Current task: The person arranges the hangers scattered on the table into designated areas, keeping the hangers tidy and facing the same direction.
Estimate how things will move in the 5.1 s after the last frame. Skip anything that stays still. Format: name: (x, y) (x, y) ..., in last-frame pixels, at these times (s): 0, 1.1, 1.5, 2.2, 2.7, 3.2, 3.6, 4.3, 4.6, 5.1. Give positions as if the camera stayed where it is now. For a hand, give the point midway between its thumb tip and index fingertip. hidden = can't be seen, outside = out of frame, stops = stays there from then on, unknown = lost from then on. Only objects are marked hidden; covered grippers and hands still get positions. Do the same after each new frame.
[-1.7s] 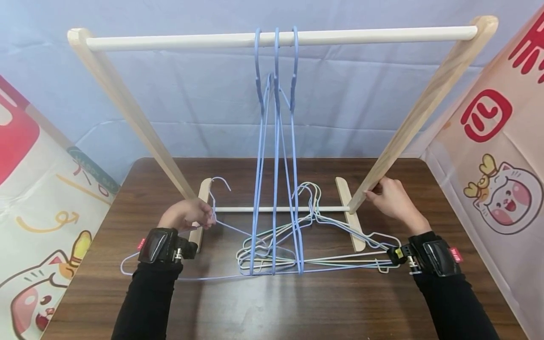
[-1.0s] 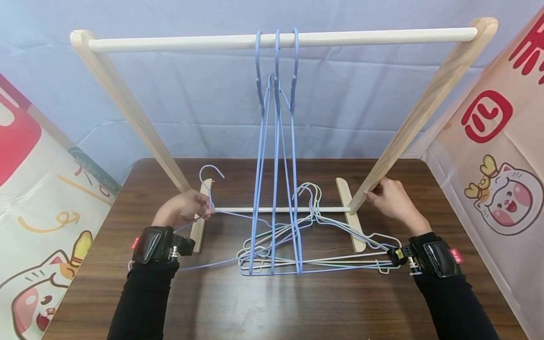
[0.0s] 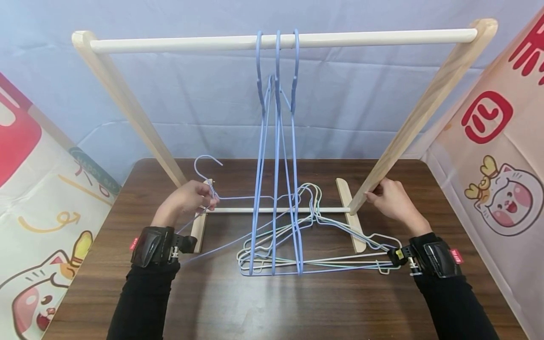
blue wire hanger: (212, 221) (220, 213) (217, 215) (210, 215) (203, 205) (206, 199) (206, 196) (211, 180) (209, 176) (212, 166)
left hand: (220, 204) (223, 198) (219, 201) (210, 201) (205, 193) (208, 192) (211, 188) (213, 171) (215, 168) (218, 159)

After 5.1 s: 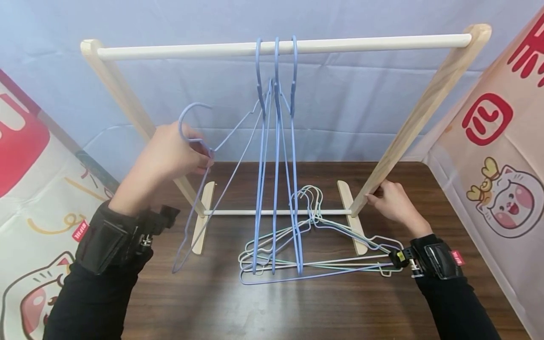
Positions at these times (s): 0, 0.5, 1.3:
blue wire hanger: (214, 168) (215, 159) (217, 151)
left hand: (219, 161) (219, 153) (221, 142)

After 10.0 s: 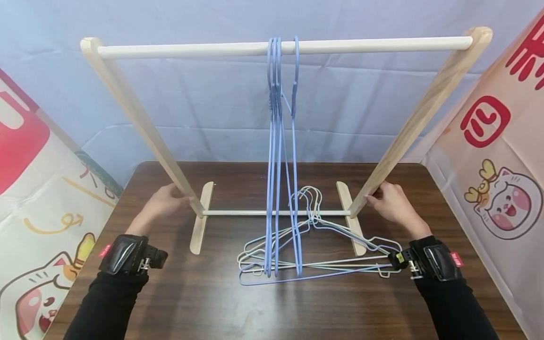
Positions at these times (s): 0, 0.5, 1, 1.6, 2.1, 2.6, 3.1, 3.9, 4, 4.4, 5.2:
right hand: (373, 195) (373, 195) (373, 194) (372, 201) (361, 210) (346, 215) (332, 223) (327, 228) (327, 229) (327, 231) (333, 237)

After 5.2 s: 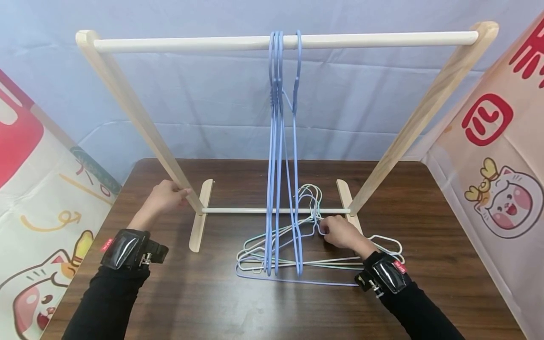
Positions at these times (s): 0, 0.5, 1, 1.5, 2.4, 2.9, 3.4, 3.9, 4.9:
blue wire hanger: (315, 255) (317, 258) (319, 257) (321, 256) (327, 250) (331, 245) (335, 233) (341, 220) (346, 208)
right hand: (333, 235) (333, 238) (333, 238) (337, 240) (345, 242) (347, 237) (351, 226) (355, 214) (360, 203)

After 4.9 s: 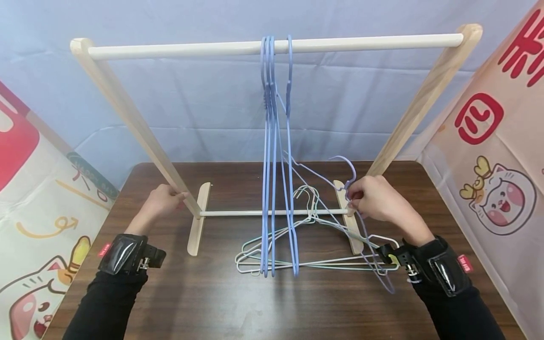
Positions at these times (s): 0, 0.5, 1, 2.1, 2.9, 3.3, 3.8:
blue wire hanger: (342, 208) (341, 198) (337, 184) (328, 167) (325, 145) (323, 140) (317, 136)
right hand: (356, 203) (355, 195) (351, 181) (341, 164) (338, 142) (335, 132) (329, 127)

